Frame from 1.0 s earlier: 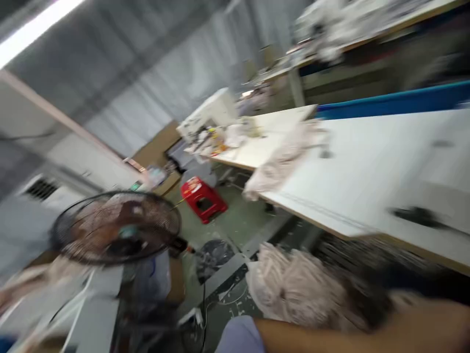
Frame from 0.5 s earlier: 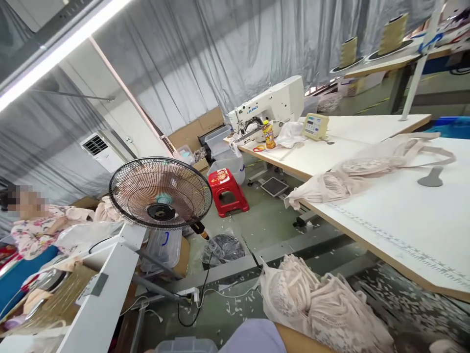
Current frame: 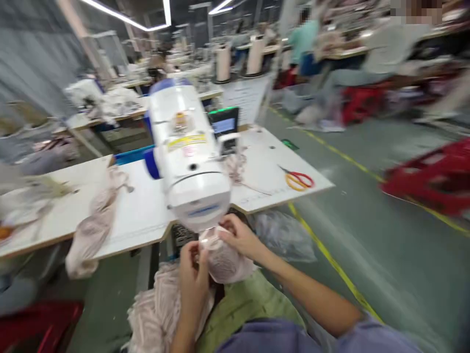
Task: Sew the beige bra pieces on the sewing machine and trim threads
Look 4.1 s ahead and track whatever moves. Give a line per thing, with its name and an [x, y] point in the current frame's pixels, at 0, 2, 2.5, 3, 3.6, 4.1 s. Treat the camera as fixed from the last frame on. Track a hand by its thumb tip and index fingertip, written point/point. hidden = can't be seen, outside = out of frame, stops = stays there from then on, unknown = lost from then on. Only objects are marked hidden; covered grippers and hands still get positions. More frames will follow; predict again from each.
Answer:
beige lace bra: [224, 257] hidden hidden [216, 271] [220, 271] [213, 266]

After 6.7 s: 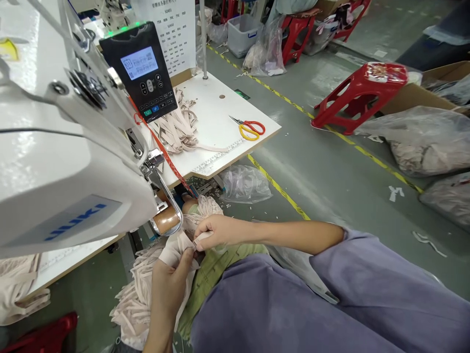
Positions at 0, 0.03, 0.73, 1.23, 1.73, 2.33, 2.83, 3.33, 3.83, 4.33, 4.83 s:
beige lace bra: [178, 250] [178, 250] [173, 258] [152, 242] [156, 236] [155, 238] [157, 235] [168, 236] [170, 231] [167, 227] [159, 234]
left hand: [193, 247]/[194, 246] [192, 247]/[194, 247] [121, 308]/[144, 248] [169, 245]/[167, 229] [176, 242]/[170, 221] [175, 242]/[167, 222] [169, 246]/[171, 224] [175, 238]/[161, 218] [173, 238]/[160, 223] [177, 235]/[160, 215] [175, 236]/[156, 220]
right hand: [197, 250]/[197, 250] [196, 250]/[197, 250] [179, 244]/[177, 242] [171, 222]/[179, 219] [172, 213]/[169, 215] [179, 213]/[170, 219] [176, 200]/[168, 189] [157, 195]/[151, 187] [155, 194]/[151, 187] [158, 191]/[148, 183] [172, 192]/[172, 187]

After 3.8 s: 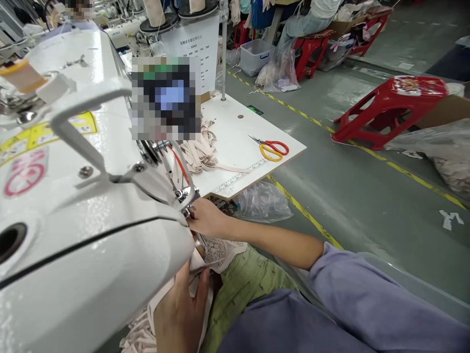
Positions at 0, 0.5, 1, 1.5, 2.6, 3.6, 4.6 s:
beige lace bra: [195, 263] [192, 259] [185, 268] [212, 278] [210, 283] hidden [209, 275]
red and yellow scissors: [270, 148] [270, 148] [270, 148] [270, 148] [270, 148] [272, 137] [250, 284]
left hand: [198, 271]/[183, 250] [202, 268]/[184, 243] [201, 270]/[180, 248] [254, 301]/[213, 266] [213, 284]/[219, 298] unknown
right hand: [180, 219]/[176, 211] [183, 217]/[175, 208] [201, 221]/[199, 213] [226, 260]/[223, 255] [218, 284]/[213, 274] [279, 135]/[282, 129] [257, 299]/[241, 280]

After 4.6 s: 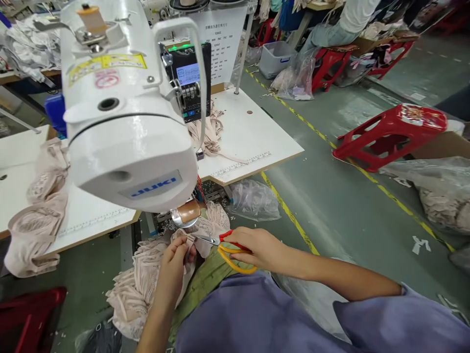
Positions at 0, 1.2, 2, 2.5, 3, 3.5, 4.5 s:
beige lace bra: [197, 233] [197, 234] [214, 229] [193, 240] [182, 228] [182, 229] [185, 226]
red and yellow scissors: [229, 249] [257, 205] [253, 142] stops
left hand: [192, 241]/[193, 249] [183, 235]/[185, 251] [205, 251]/[200, 237] unknown
right hand: [233, 257]/[223, 242] [249, 203]/[246, 197] [219, 209]/[224, 216] [200, 212]/[202, 213] [193, 196]/[189, 193] [185, 185]/[182, 186] [185, 185]/[183, 185]

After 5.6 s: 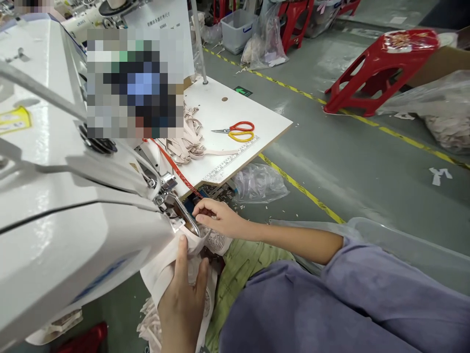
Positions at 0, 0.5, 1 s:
beige lace bra: [176, 260] [176, 256] [219, 259]
left hand: [197, 262]/[178, 240] [200, 261]/[162, 247] [254, 283]/[218, 254]
right hand: [197, 217]/[194, 216] [196, 240]/[196, 224] [223, 240]/[219, 241]

